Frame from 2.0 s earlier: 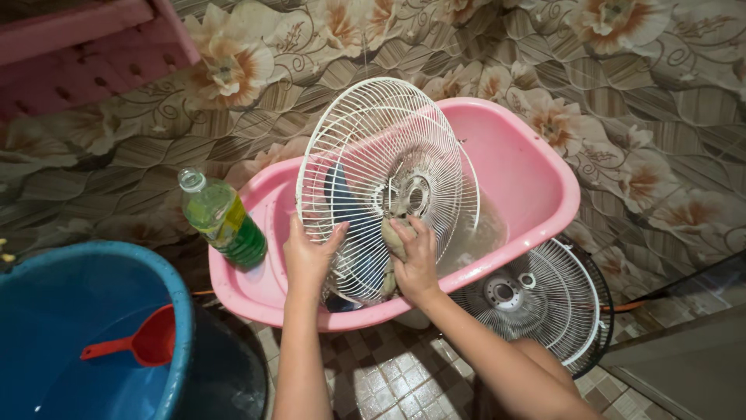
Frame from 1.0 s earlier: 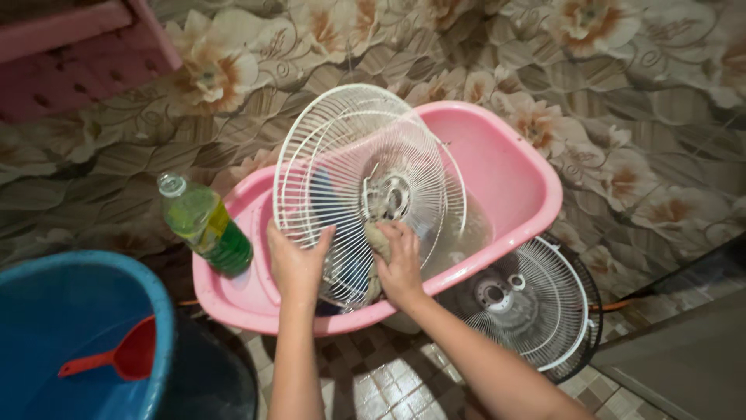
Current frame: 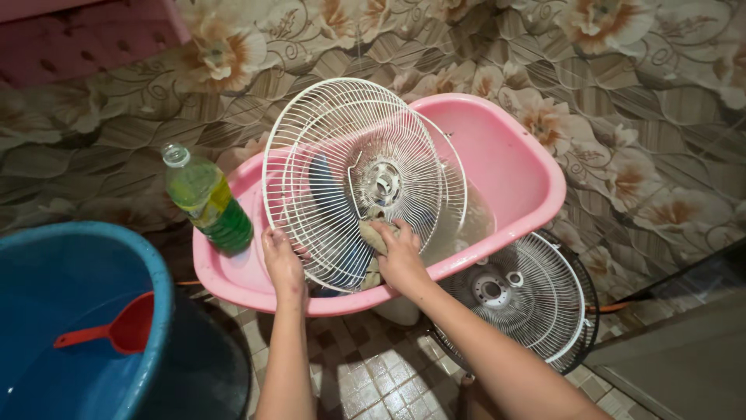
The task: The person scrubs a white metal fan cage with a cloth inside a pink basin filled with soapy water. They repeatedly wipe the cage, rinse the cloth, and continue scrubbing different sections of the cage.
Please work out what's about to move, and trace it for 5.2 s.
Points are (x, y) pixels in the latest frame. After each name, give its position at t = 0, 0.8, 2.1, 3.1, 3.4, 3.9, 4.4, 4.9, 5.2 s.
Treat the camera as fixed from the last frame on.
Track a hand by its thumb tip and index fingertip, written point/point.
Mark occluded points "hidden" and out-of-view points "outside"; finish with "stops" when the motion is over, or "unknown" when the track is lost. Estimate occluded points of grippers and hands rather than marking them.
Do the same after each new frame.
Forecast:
white metal fan cage: (356, 183) (355, 188) (367, 181) (399, 186) (408, 193) (408, 190) (414, 184) (420, 172) (413, 182)
grey-beige cloth: (373, 239) (449, 200) (444, 209) (452, 112) (451, 111) (454, 78) (416, 135) (499, 92) (447, 72)
left hand: (279, 230)/(284, 225) (270, 216)/(270, 214) (271, 210)/(279, 218) (349, 121)/(345, 138) (380, 114)/(372, 133) (377, 116)/(370, 132) (378, 118)/(373, 124) (366, 119)/(359, 134) (364, 119)/(358, 135)
right hand: (385, 258)/(371, 225) (456, 204)/(461, 182) (446, 207)/(460, 187) (441, 86)/(424, 64) (443, 101)/(431, 81) (441, 72)/(443, 43) (399, 115)/(385, 98) (525, 28)/(526, 18) (439, 31)/(446, 16)

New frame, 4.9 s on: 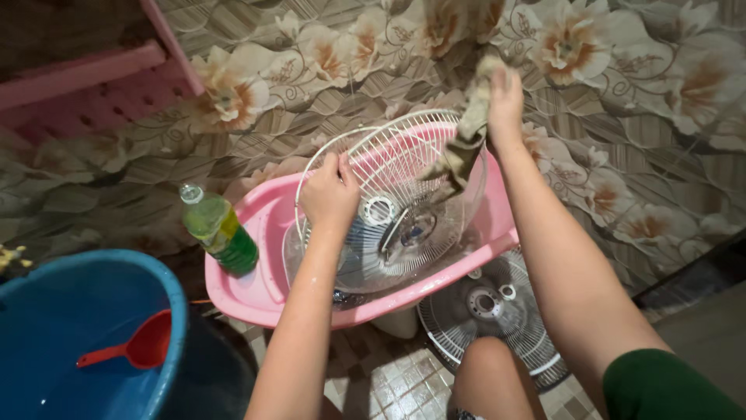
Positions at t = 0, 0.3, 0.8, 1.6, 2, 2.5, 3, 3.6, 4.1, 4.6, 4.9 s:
white metal fan cage: (396, 202) (391, 211) (404, 209) (397, 205) (395, 207) (401, 203) (398, 210) (402, 214) (392, 210) (378, 210) (370, 211)
grey-beige cloth: (469, 128) (416, 115) (436, 232) (409, 157) (421, 149) (431, 214) (420, 148) (449, 154) (457, 158) (428, 120) (395, 212)
left hand: (345, 156)/(340, 170) (344, 157)/(340, 171) (359, 158)/(336, 164) (371, 151)/(351, 160) (359, 151)/(352, 160) (351, 153)/(346, 162) (340, 180)/(337, 187) (365, 143)/(361, 154) (359, 141)/(357, 145) (327, 139)/(325, 147) (304, 148)/(303, 161)
right hand: (486, 75)/(486, 66) (406, 81)/(412, 68) (433, 228)/(437, 210) (402, 135)/(389, 117) (420, 134)/(409, 116) (437, 204)/(433, 186) (424, 125)/(413, 109) (429, 137)/(425, 120) (432, 125)/(437, 115) (429, 90)/(431, 86) (386, 214)/(389, 196)

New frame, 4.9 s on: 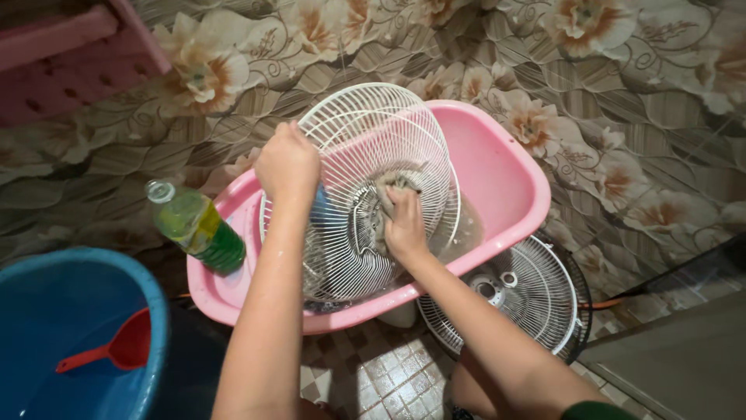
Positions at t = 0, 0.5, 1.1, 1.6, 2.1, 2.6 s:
white metal fan cage: (367, 192) (345, 209) stops
grey-beige cloth: (394, 192) (390, 226) (348, 192) (341, 199) (337, 190) (351, 167)
left hand: (295, 125)/(294, 138) (309, 248)/(269, 255) (331, 252)/(263, 243) stops
right hand: (384, 195)/(387, 176) (381, 205)/(377, 203) (354, 192)/(346, 184) (345, 198)/(333, 185) (334, 198)/(333, 189) (347, 156)/(342, 161)

